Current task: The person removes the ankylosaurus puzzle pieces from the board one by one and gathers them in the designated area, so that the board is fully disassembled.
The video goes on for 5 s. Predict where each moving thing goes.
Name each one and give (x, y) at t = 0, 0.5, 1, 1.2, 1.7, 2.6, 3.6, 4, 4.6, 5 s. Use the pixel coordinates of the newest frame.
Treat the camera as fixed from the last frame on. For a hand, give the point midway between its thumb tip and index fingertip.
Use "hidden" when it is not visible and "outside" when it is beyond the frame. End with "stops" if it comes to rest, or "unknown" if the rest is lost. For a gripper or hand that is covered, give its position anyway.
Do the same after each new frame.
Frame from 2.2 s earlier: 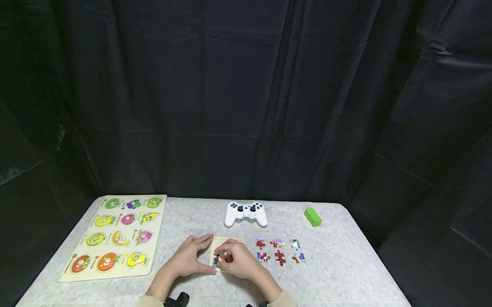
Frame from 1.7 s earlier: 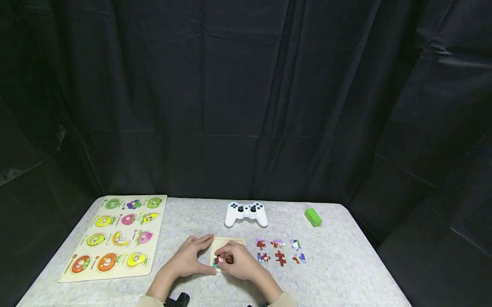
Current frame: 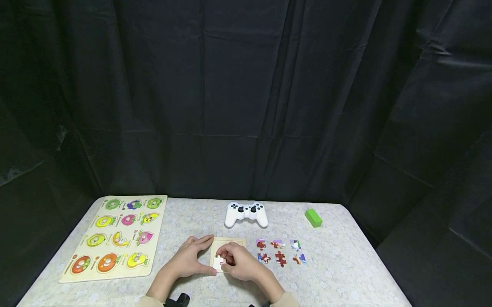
red and teal corner puzzle piece: (218, 263) (219, 263) (218, 262) (217, 261) (218, 259) (230, 250) (263, 274) (266, 277) stops
right hand: (230, 256) (230, 257) (229, 255) (229, 254) (229, 253) (240, 243) (271, 269) (274, 271) stops

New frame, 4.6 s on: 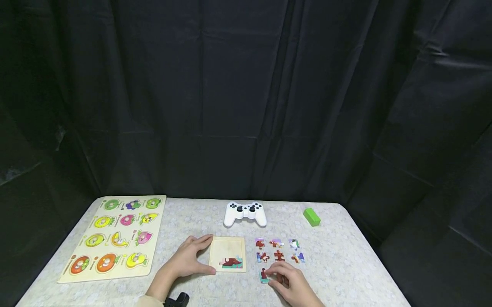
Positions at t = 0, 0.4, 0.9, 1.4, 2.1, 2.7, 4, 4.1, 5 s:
right hand: (274, 272) (274, 273) (273, 272) (274, 265) (240, 251) (236, 257) stops

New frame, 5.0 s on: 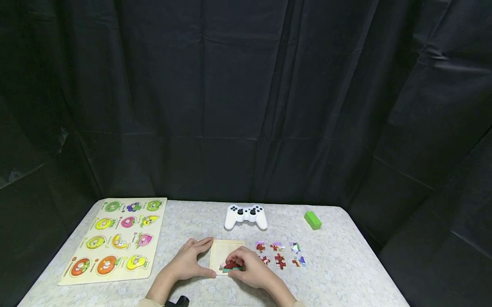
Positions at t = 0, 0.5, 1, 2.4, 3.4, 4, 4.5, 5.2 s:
red and teal edge puzzle piece: (228, 266) (227, 267) (227, 267) (290, 267) (287, 278) stops
right hand: (237, 262) (236, 262) (237, 262) (296, 261) (294, 272) (294, 272) (295, 270) (262, 249)

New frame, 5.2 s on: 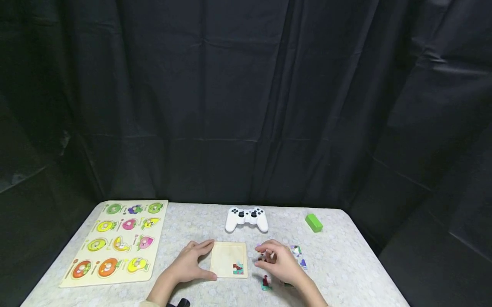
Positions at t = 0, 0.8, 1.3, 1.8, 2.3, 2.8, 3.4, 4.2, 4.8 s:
teal corner puzzle piece with red tail: (238, 269) (238, 269) (238, 269) (239, 268) (238, 268) (238, 267) (242, 262) (303, 270) (307, 281)
right hand: (263, 251) (243, 258) (245, 261) (247, 261) (249, 263) (247, 262) (252, 255) (308, 265) (313, 274)

